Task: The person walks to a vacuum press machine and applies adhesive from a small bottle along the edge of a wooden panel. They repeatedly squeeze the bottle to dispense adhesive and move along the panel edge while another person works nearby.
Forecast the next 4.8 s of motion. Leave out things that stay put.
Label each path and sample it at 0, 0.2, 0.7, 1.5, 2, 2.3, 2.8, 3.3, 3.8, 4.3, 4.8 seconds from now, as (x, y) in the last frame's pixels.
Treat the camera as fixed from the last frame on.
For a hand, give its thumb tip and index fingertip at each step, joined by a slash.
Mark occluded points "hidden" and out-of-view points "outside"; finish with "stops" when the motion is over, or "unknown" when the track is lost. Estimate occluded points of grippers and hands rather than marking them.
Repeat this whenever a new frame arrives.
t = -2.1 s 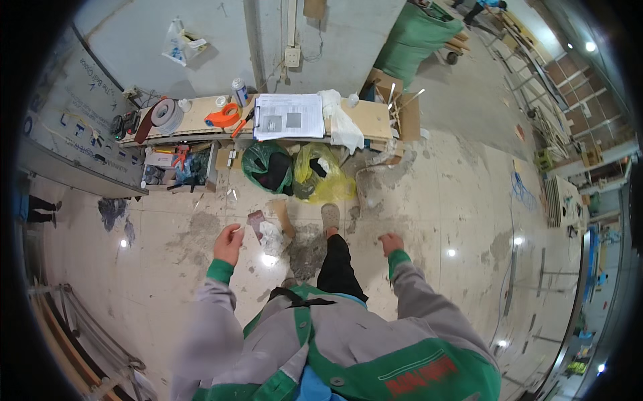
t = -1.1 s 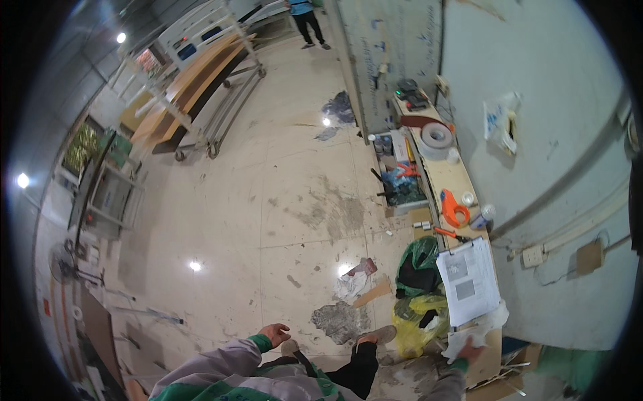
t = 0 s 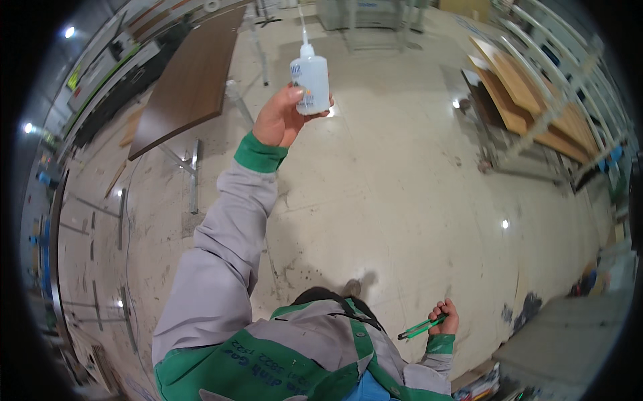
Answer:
small white glue bottle: (309, 82) outside outside (422, 4) (432, 8) (434, 17) (460, 14) (463, 13) (477, 8) (487, 4) (486, 3)
green utility knife: (422, 328) (423, 241) (429, 140) (450, 80) hidden hidden hidden hidden hidden hidden hidden
left hand: (295, 89)/(323, 75) (284, 28)/(304, 26) (354, 24)/(355, 23) (375, 69)/(370, 70) (423, 24)/(418, 22) (429, 28)/(423, 28) (457, 25)/(453, 24) (459, 22)/(456, 21) (464, 20)/(461, 19) (486, 10)/(485, 10) (485, 7)/(485, 7)
right hand: (445, 305)/(447, 299) (438, 212)/(437, 208) (444, 131)/(438, 136) (443, 73)/(443, 76) (454, 60)/(454, 65) (462, 54)/(461, 59) (477, 44)/(477, 49) (485, 42)/(484, 46) (490, 34)/(490, 37) (490, 15)/(491, 17) (485, 7)/(485, 7)

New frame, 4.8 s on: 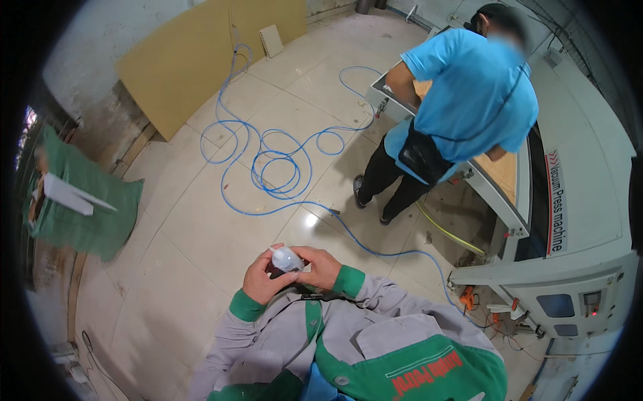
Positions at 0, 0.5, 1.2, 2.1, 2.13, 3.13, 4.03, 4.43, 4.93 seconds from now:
small white glue bottle: (286, 260) (339, 130) (366, 85) (372, 67) (372, 66) (369, 52) (379, 53) stops
left hand: (295, 276)/(285, 247) (321, 95)/(316, 103) (393, 78)/(393, 77) (398, 72)/(398, 76) (399, 72)/(398, 76) (399, 79)/(398, 84) (396, 79)/(396, 85) (394, 78)/(397, 84) (402, 78)/(400, 82)
right hand: (293, 278)/(285, 250) (335, 135)/(341, 120) (357, 83)/(372, 85) (368, 61)/(376, 71) (368, 60)/(375, 70) (372, 49)/(369, 56) (384, 51)/(380, 58) stops

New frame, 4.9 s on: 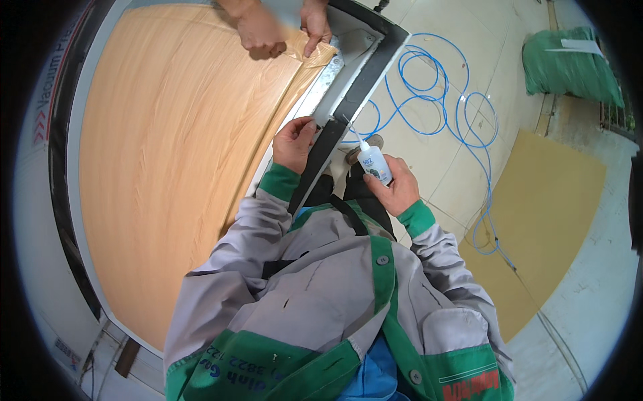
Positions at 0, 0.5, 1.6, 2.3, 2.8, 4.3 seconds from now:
small white glue bottle: (375, 163) (373, 163) (376, 154) (363, 166) (390, 172) (363, 175)
left hand: (313, 123)/(314, 121) (321, 126)/(322, 126) (321, 125)/(323, 126) (352, 138)/(369, 153) (324, 114)/(371, 132) (361, 132)/(373, 163)
right hand: (369, 178)/(379, 158) (367, 176)/(379, 165) (371, 169)/(386, 160) (355, 182)/(365, 161) (375, 188)/(386, 168) (398, 253)/(402, 249)

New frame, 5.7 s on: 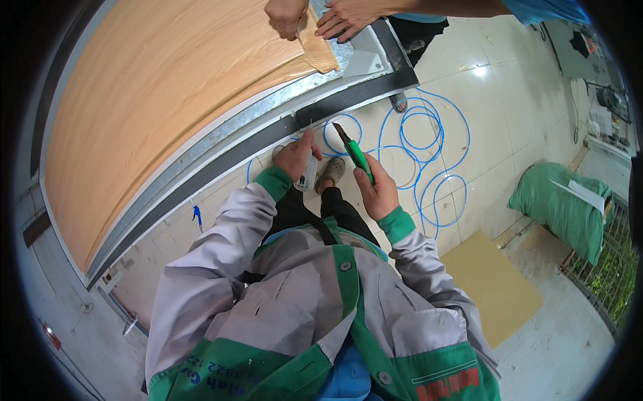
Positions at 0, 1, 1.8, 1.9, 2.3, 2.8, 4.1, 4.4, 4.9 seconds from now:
small white glue bottle: (306, 170) (300, 168) (299, 173) (299, 173) (297, 173) (293, 171) (294, 192) (291, 181) (277, 190)
green utility knife: (357, 155) (339, 139) (337, 144) (337, 145) (337, 145) (337, 143) (390, 166) (383, 207) (319, 265)
left hand: (309, 130)/(317, 161) (306, 124)/(310, 154) (303, 133)/(309, 161) (303, 133)/(309, 161) (300, 132)/(306, 160) (299, 133)/(301, 159) (313, 185)/(307, 184) (312, 174)/(307, 176) (297, 195)/(294, 187)
right hand: (359, 172)/(361, 154) (348, 155)/(349, 138) (347, 160)/(347, 143) (346, 160)/(346, 143) (347, 161)/(347, 143) (346, 160)/(348, 146) (386, 184)/(387, 167) (375, 226)/(384, 210) (309, 265)/(315, 259)

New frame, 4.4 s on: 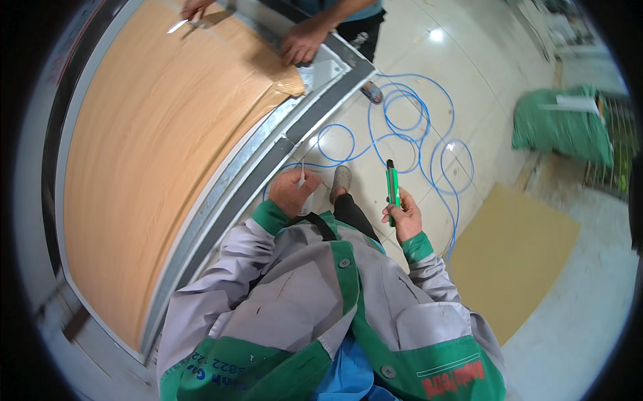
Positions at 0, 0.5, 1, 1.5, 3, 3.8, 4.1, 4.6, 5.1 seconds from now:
small white glue bottle: (303, 192) (294, 205) (289, 196) (285, 196) (343, 180) (342, 183) (342, 185) (338, 186) (331, 138)
green utility knife: (393, 188) (357, 265) hidden hidden hidden hidden hidden hidden hidden
left hand: (318, 180)/(315, 184) (312, 201)/(308, 198) (308, 183)/(306, 188) (302, 182)/(300, 188) (269, 165)/(272, 151) (267, 130)/(275, 130) (285, 135)/(285, 133) (289, 135)/(294, 128) (287, 132)/(287, 113)
right hand: (392, 208)/(395, 191) (348, 268)/(352, 262) (344, 242)/(347, 241) (344, 253)/(350, 252) (321, 180)/(336, 169) (324, 181)/(337, 173) (324, 184)/(337, 176) (322, 184)/(333, 175) (314, 143)/(339, 127)

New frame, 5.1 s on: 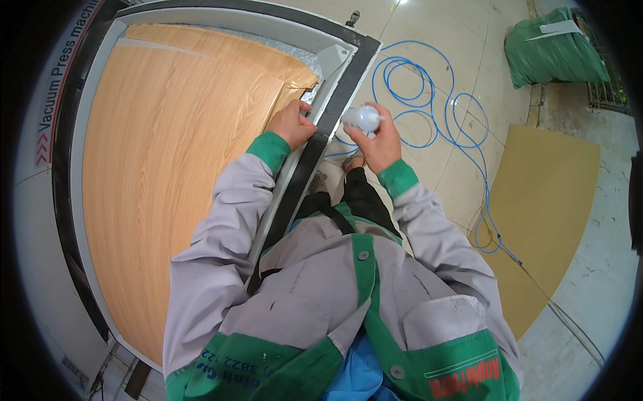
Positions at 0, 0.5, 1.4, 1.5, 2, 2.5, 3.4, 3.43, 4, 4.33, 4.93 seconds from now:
small white glue bottle: (362, 120) (349, 105) (351, 126) (352, 128) (349, 127) (352, 126) (369, 163) (367, 161) (364, 159) (357, 156) (355, 154)
left hand: (312, 128)/(304, 110) (314, 130)/(308, 118) (316, 131)/(308, 121) (317, 131)/(309, 121) (316, 128)/(312, 121) (317, 135)/(310, 123) (315, 142)/(305, 137) (315, 143)/(305, 136) (298, 136)/(300, 135) stops
right hand: (347, 130)/(366, 108) (334, 117)/(352, 96) (328, 131)/(358, 125) (329, 132)/(359, 126) (329, 134)/(359, 123) (331, 134)/(359, 122) (355, 174)/(368, 158) (356, 174)/(368, 158) (360, 172)/(366, 153) (353, 167)/(362, 156) (351, 165)/(363, 157)

